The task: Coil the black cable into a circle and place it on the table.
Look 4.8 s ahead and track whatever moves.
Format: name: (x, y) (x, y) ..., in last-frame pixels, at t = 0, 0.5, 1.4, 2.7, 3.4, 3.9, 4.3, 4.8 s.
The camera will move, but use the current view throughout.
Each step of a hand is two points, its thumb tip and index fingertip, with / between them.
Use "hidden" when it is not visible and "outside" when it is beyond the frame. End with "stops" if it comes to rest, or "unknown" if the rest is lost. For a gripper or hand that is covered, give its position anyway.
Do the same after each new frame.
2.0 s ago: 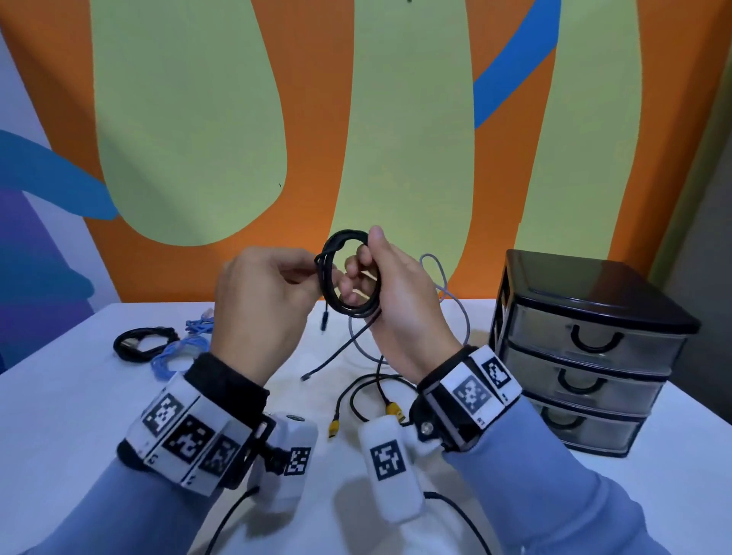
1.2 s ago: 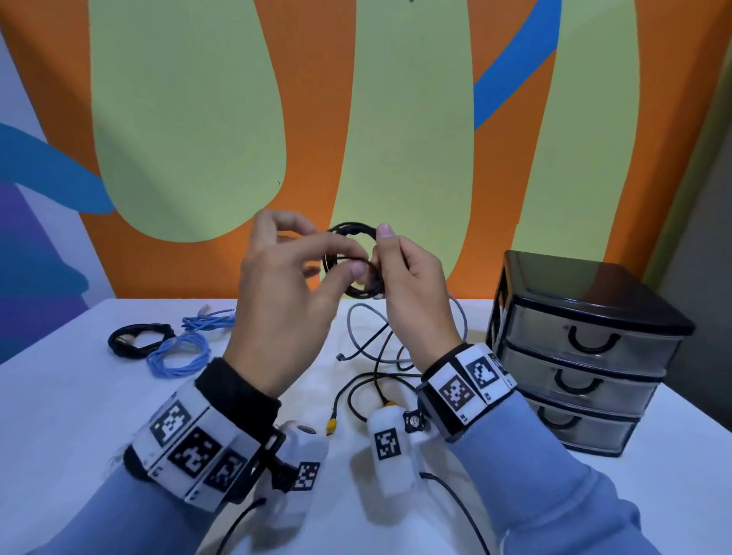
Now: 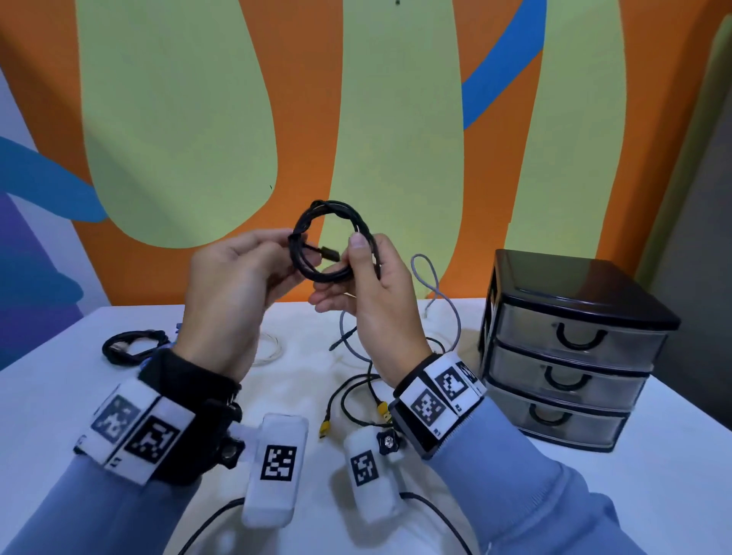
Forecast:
black USB cable: (332, 241) (336, 244) (319, 246) (397, 236) (344, 272) (320, 290) (308, 301) (338, 280)
left hand: (285, 256)/(301, 242) (307, 250)/(298, 226) (293, 242)/(283, 218) (341, 290)/(343, 286) (291, 250)/(306, 235) (304, 284)/(313, 255) (287, 297)/(291, 316) (296, 260)/(302, 260)
right hand: (356, 236)/(344, 261) (367, 237)/(352, 267) (329, 257)/(324, 265) (417, 233)/(415, 255) (337, 286)/(369, 279) (328, 304)/(343, 295) (316, 302)/(320, 297) (342, 268)/(344, 248)

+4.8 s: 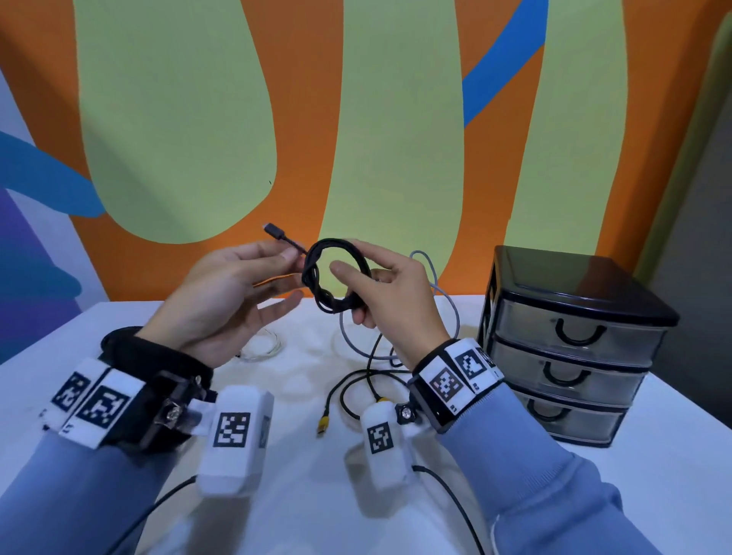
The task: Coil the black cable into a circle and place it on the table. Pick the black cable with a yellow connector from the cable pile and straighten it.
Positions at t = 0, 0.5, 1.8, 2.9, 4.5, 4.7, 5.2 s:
black USB cable: (337, 275) (301, 304) hidden (271, 391) stops
black cable with yellow connectors: (360, 383) (360, 383) (371, 412) (355, 104) (295, 215) (318, 228) (326, 230)
gray network cable: (437, 295) (437, 295) (437, 295) (387, 279) (356, 343) stops
left hand: (295, 254)/(301, 255) (280, 285)/(274, 273) (382, 410)/(368, 407) outside/(368, 3) (244, 156)/(223, 172) (291, 261)/(275, 271) (317, 156)/(331, 131)
right hand: (341, 263)/(343, 243) (341, 258)/(343, 277) (362, 358)/(359, 363) (384, 268)/(408, 311) (417, 242)/(394, 273) (419, 234)/(398, 261) (414, 222)/(389, 235)

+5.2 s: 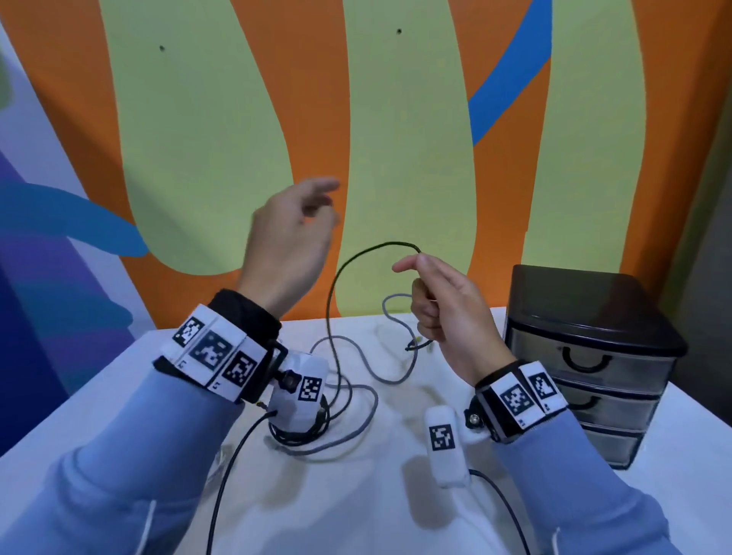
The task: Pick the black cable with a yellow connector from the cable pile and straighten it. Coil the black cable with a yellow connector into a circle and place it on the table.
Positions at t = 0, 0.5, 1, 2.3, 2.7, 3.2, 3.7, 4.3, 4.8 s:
black cable with yellow connectors: (337, 278) (375, 237) (378, 202) (386, 234) (408, 208) (368, 238) (382, 223) (394, 223) (381, 218)
left hand: (327, 208)/(338, 182) (357, 224)/(353, 239) (356, 210)/(362, 218) (359, 197)/(352, 216) (396, 249)/(377, 275) (340, 204)/(346, 199) (372, 235)/(370, 221) (362, 216)/(374, 214) (351, 215)/(354, 213)
right hand: (421, 260)/(397, 274) (413, 267)/(409, 291) (409, 204)/(381, 215) (382, 220)/(363, 238) (418, 173)/(403, 164) (373, 203)/(381, 224) (391, 184)/(385, 207) (409, 184)/(403, 217) (401, 189)/(395, 203)

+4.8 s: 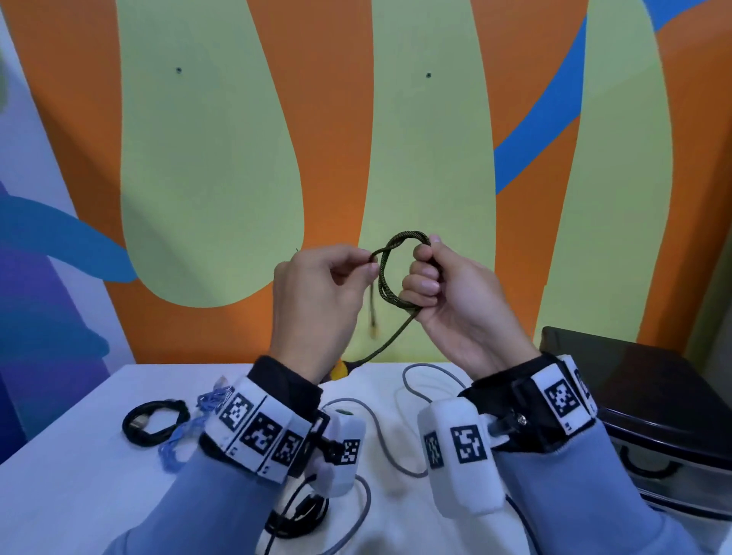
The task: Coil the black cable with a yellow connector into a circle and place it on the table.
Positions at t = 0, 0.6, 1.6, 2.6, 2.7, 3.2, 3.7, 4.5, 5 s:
black cable with yellow connectors: (407, 272) (404, 282) (394, 249) (367, 260) (378, 263) (408, 265) (437, 249) (397, 268) (377, 280)
left hand: (373, 266)/(377, 264) (404, 289)/(420, 292) (353, 257)/(362, 252) (346, 251)/(347, 237) (348, 260)/(355, 240) (379, 272)/(378, 239) (367, 284)/(368, 289) (393, 269)/(356, 221) (378, 287)/(371, 282)
right hand: (430, 241)/(425, 258) (422, 239)/(413, 277) (433, 228)/(409, 258) (404, 261)/(384, 276) (411, 256)/(396, 270) (441, 244)/(432, 263) (477, 220)/(464, 242) (432, 224)/(416, 255) (410, 229)/(415, 241)

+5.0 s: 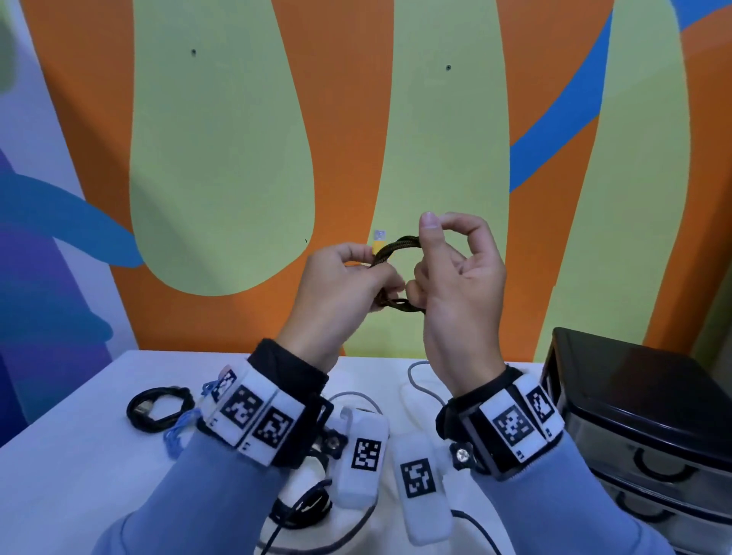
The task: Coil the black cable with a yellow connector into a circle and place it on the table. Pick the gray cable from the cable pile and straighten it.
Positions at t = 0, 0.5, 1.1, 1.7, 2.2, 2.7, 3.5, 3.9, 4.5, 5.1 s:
black cable with yellow connectors: (400, 272) (440, 275) (429, 281) (339, 304) (282, 386) (314, 395) stops
gray network cable: (376, 407) (376, 407) (376, 407) (376, 407) (364, 457) (398, 356) (353, 293) (437, 337) (415, 261) (426, 262)
left hand: (394, 280)/(387, 275) (404, 259)/(415, 241) (399, 272)/(376, 241) (339, 283)/(329, 272) (285, 370)/(276, 364) (388, 286)/(389, 328) (286, 232)/(277, 246) (415, 241)/(417, 257) (360, 184)/(364, 171) (373, 207)/(389, 206)
right hand: (432, 222)/(435, 235) (460, 234)/(455, 241) (426, 223)/(420, 247) (374, 282)/(375, 289) (399, 413)/(397, 421) (407, 309)/(408, 312) (452, 254)/(462, 299) (439, 236)/(436, 277) (476, 215)/(449, 226) (492, 219)/(455, 197)

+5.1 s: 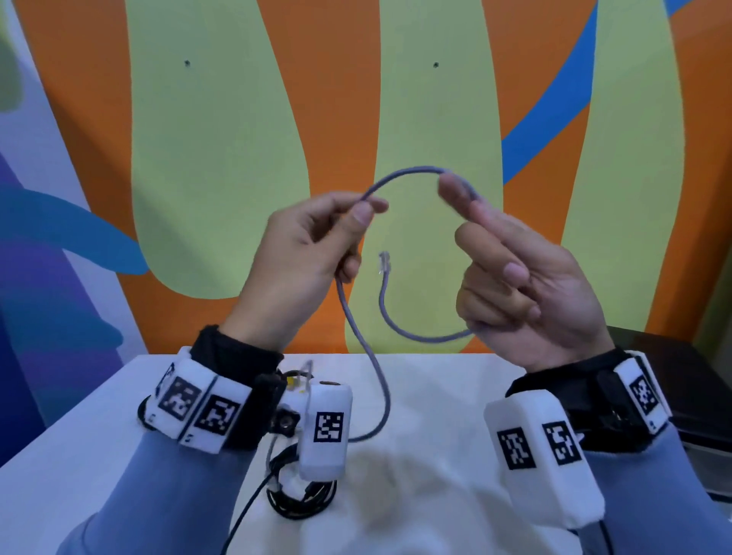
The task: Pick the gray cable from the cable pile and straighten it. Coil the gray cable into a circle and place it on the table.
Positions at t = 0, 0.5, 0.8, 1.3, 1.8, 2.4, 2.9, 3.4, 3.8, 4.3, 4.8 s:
gray network cable: (400, 257) (414, 277) (440, 275) (461, 285) (423, 293) (400, 281) (472, 262) (425, 285) (418, 292) (424, 274) (439, 273)
left hand: (360, 207)/(376, 205) (391, 234)/(405, 229) (411, 268)/(416, 248) (452, 299)/(429, 325) (371, 179)/(361, 217) (370, 191)/(370, 235) (459, 316)/(460, 309) (378, 217)/(368, 222) (380, 238)/(396, 226) (402, 281)/(407, 260) (420, 259)/(421, 246)
right hand: (472, 214)/(433, 195) (456, 212)/(412, 201) (493, 183)/(455, 170) (471, 204)/(461, 170) (438, 220)/(399, 240) (427, 226)/(410, 248) (494, 202)/(474, 188) (420, 241)/(389, 270) (429, 232)/(446, 267) (449, 220)/(425, 249) (456, 206)/(439, 261)

